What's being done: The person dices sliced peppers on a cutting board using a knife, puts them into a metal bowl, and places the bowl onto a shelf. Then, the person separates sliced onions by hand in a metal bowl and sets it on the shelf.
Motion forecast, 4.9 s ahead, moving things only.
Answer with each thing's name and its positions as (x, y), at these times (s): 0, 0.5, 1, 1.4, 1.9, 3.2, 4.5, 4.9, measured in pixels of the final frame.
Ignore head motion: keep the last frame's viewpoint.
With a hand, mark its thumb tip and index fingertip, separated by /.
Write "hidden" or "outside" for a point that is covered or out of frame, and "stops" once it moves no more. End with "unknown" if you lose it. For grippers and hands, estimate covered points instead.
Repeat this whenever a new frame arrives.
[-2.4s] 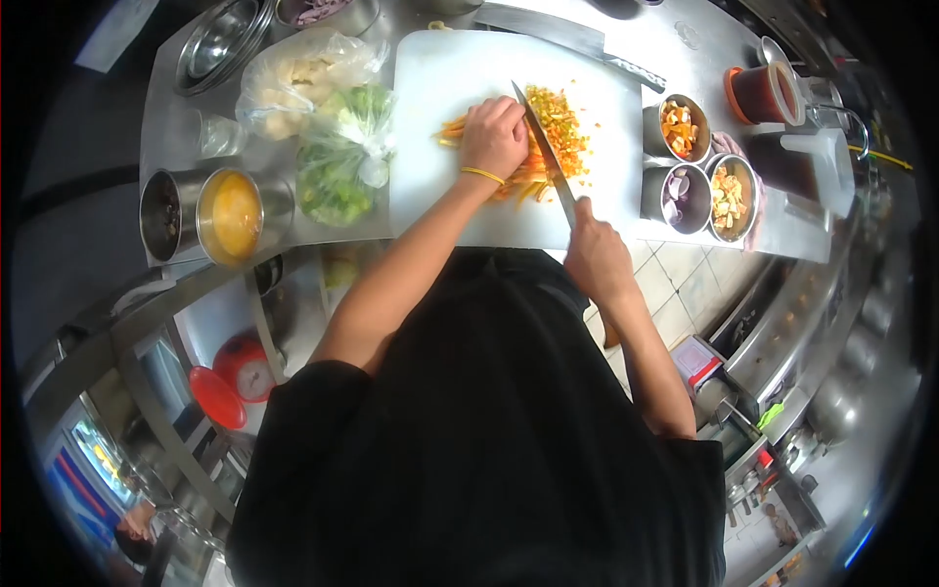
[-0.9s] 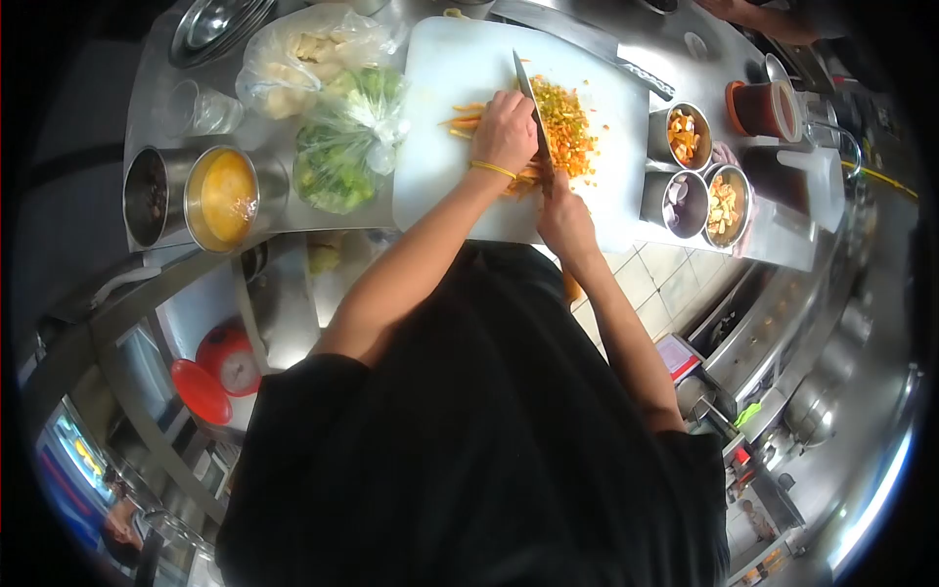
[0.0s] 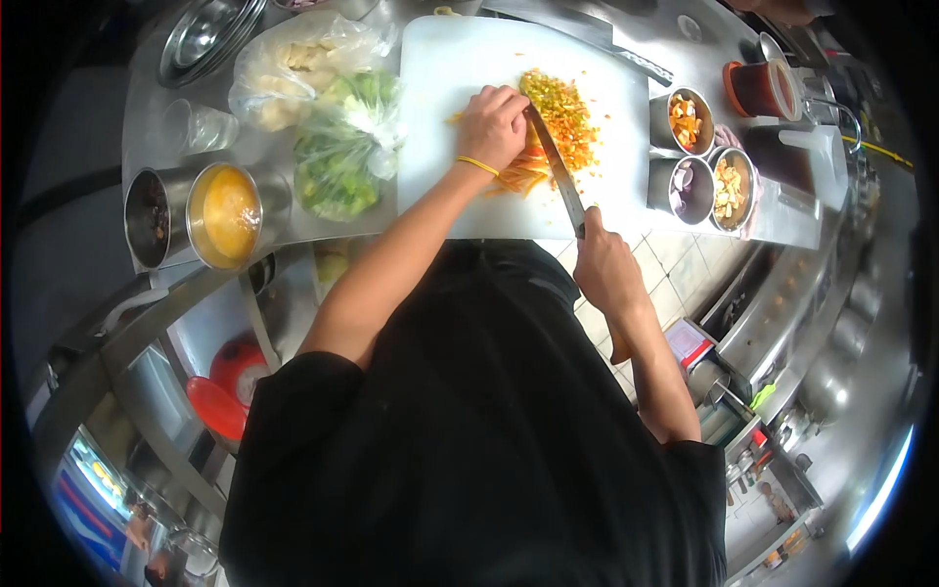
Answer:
chef's knife with orange handle: (572, 205) (558, 184) (540, 169) (542, 175) (528, 160) (532, 152) (519, 163) (519, 163)
bunch of sliced pepper strips: (509, 156) (509, 154) (505, 156) (504, 156) (497, 154) (492, 149) (475, 146) (475, 146)
left hand: (519, 115)/(525, 107) (513, 110)/(519, 104) (508, 115)/(513, 110) (503, 113)/(509, 108) (498, 114)/(507, 106) (525, 190)/(513, 108) (423, 7)/outside (410, 25)/outside
right hand: (588, 244)/(590, 224) (567, 220)/(574, 202) (551, 206)/(555, 187) (556, 220)/(560, 194) (538, 194)/(544, 176) (537, 198)/(549, 182) outside outside

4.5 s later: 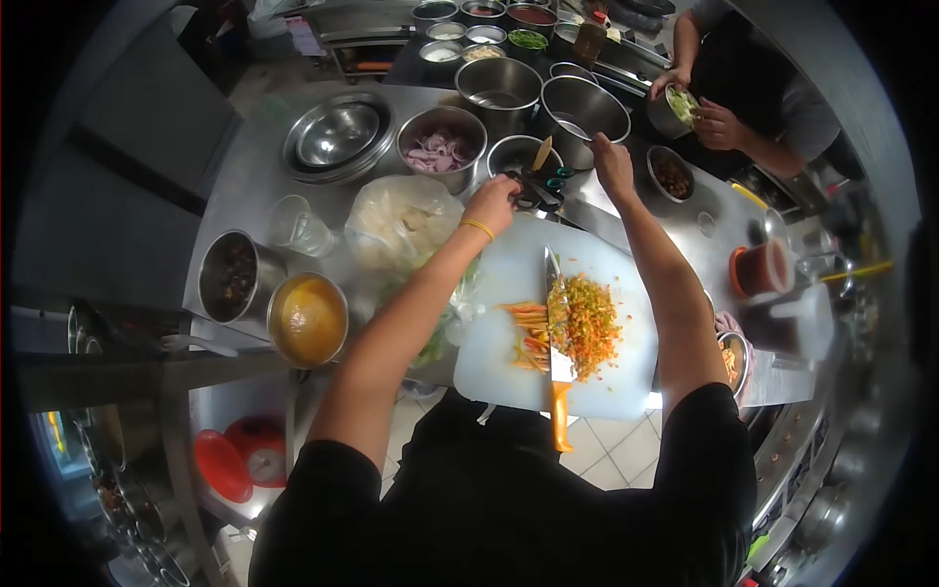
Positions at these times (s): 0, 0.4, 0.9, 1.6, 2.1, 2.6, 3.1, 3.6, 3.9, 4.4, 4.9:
chef's knife with orange handle: (559, 352) (559, 352) (570, 359) (588, 384) (584, 370) (562, 366) (554, 345) (552, 344) (556, 382) (576, 357) (554, 378)
left hand: (511, 205)/(515, 194) (505, 228)/(511, 201) (538, 366)/(542, 302) (546, 263)/(556, 258) (540, 313)/(546, 312) (544, 311)/(548, 305) (538, 312)/(544, 307) (536, 317)/(541, 313) (536, 315)/(541, 308) (535, 374)/(550, 316) (525, 319)/(530, 304)
right hand: (587, 142)/(595, 145) (611, 191)/(624, 159) (569, 398)/(582, 362) (587, 416)/(596, 397) (583, 393)/(587, 389) (564, 398)/(566, 385) (555, 370)/(563, 354) (557, 370)/(560, 356) (562, 409)/(567, 392) (574, 381)/(581, 372) (559, 410)/(566, 393)

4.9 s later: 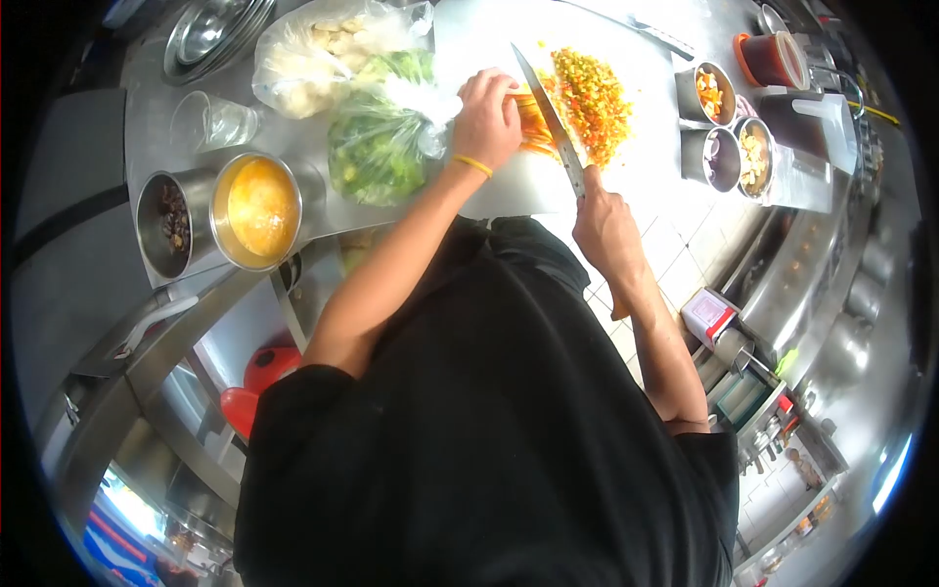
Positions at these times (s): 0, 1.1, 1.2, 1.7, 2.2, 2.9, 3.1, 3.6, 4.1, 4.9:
chef's knife with orange handle: (574, 169) (556, 140) (560, 167) (548, 162) (583, 142) (588, 150) (587, 151) (592, 150) (582, 146) (573, 137)
bunch of sliced pepper strips: (525, 120) (519, 125) (518, 128) (516, 131) (515, 137) (506, 127) (508, 131) (514, 113) stops
left hand: (515, 105)/(516, 85) (506, 102)/(514, 93) (507, 103)/(514, 95) (507, 107)/(513, 99) (524, 172)/(542, 147) (537, 158)/(534, 148) (535, 160)/(540, 108) (543, 128)/(548, 91) (502, 116)/(515, 101) (516, 113)/(520, 109)
right hand: (590, 208)/(593, 185) (571, 165)/(570, 146) (573, 201)/(573, 177) (557, 195)/(561, 176) (584, 165)/(590, 145) (588, 172)/(592, 154) (589, 175)/(593, 151) (598, 175)/(605, 159) (591, 171)/(595, 156) (593, 162)/(591, 147)

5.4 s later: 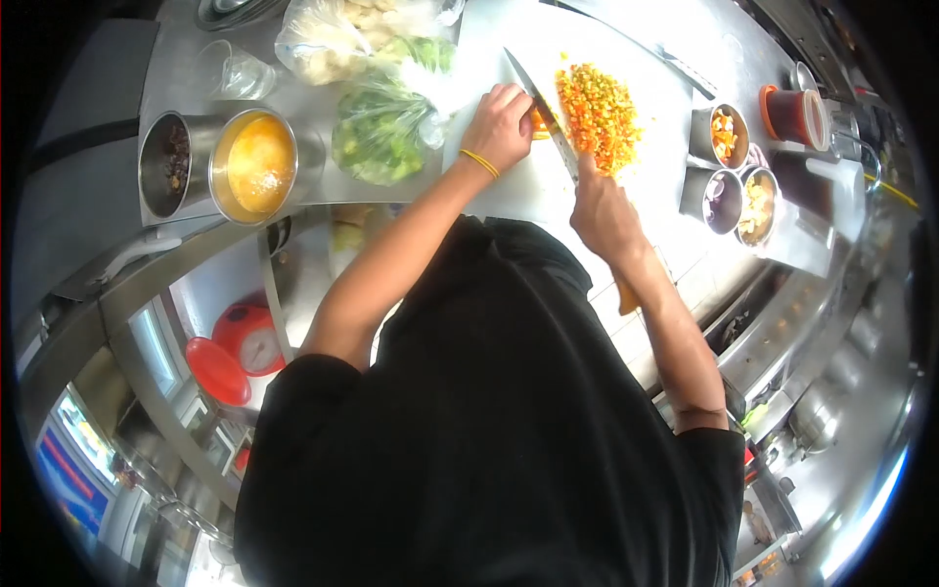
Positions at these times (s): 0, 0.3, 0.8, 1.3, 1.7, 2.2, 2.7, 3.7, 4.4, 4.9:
chef's knife with orange handle: (571, 161) (558, 131) (562, 163) (539, 157) (531, 152) (525, 137) (534, 168) (519, 149) (512, 149) (521, 164)
bunch of sliced pepper strips: (533, 123) (532, 125) (523, 128) (514, 132) (509, 139) (507, 146) (508, 143) (501, 137) hidden hidden
left hand: (521, 116)/(527, 109) (520, 114)/(525, 107) (510, 118)/(516, 110) (508, 123)/(518, 116) (502, 129)/(513, 120) (496, 136)/(511, 126) (501, 158)/(510, 143) (493, 141)/(498, 140) (475, 141)/(489, 132) (461, 161)/(474, 127)
right hand: (583, 190)/(587, 175) (570, 154)/(572, 141) (573, 190)/(574, 173) (547, 192)/(550, 174) (536, 188)/(539, 171) (530, 169)/(536, 152) (543, 199)/(546, 183) (530, 178)/(534, 162) (520, 191)/(525, 170) (526, 186)/(535, 170)

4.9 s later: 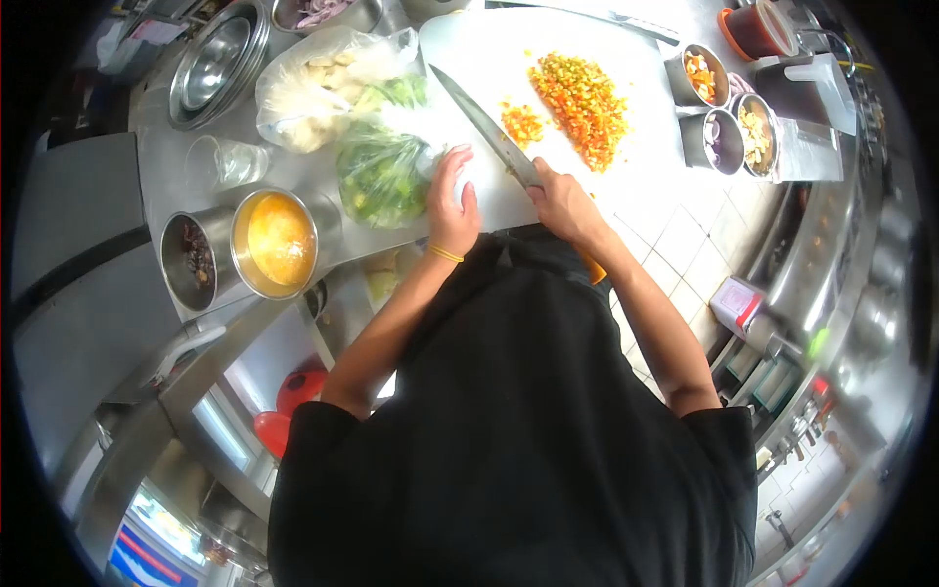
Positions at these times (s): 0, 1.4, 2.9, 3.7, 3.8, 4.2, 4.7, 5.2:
chef's knife with orange handle: (522, 169) (688, 169) (672, 146) (717, 155) (716, 168) (694, 183) (668, 179) (653, 189)
left hand: (466, 184)/(467, 149) (547, 146)/(566, 78) (578, 62)/(560, 27) (581, 61)/(597, 53) (564, 55)/(578, 43) (582, 65)/(585, 49) (588, 89)/(587, 66) (613, 149)/(623, 106)
right hand: (534, 189)/(537, 171) (706, 197)/(681, 159) (673, 196)/(675, 156) (723, 193)/(716, 156) (719, 209)/(713, 172) (694, 224)/(694, 185) (673, 223)/(669, 182) (654, 225)/(653, 186)

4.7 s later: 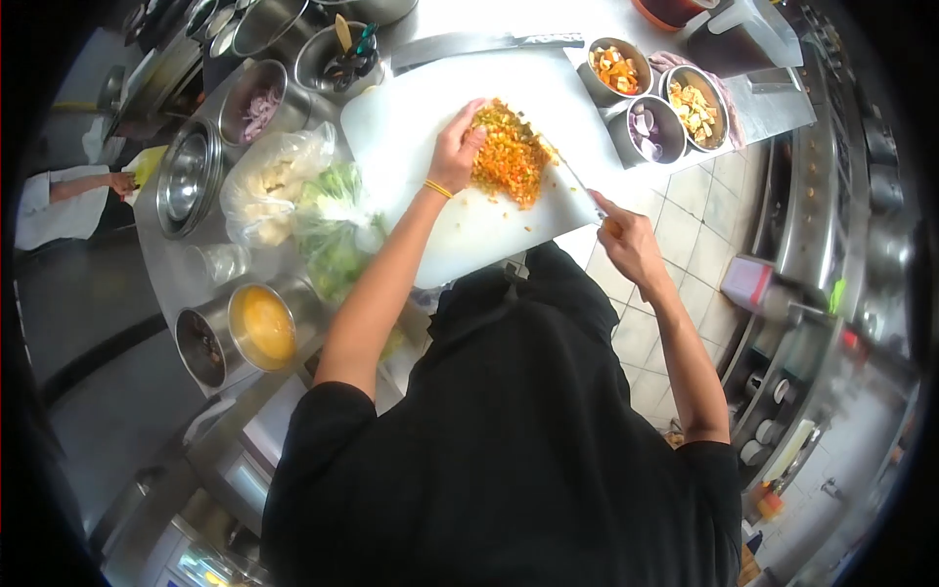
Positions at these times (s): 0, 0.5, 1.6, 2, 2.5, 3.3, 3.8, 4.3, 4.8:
chef's knife with orange handle: (587, 194) (575, 208) (572, 139) stops
left hand: (487, 130)/(486, 106) (513, 185)/(510, 141) (417, 160)/(437, 122) (456, 208)/(457, 164) (465, 394)/(459, 388) (429, 434)/(430, 430) (432, 438)/(434, 434) (440, 443)/(443, 440) (387, 523)/(385, 504)
right hand: (608, 235)/(594, 194) (587, 243)/(581, 203) (612, 213)/(587, 175) (550, 187)/(511, 158) unknown

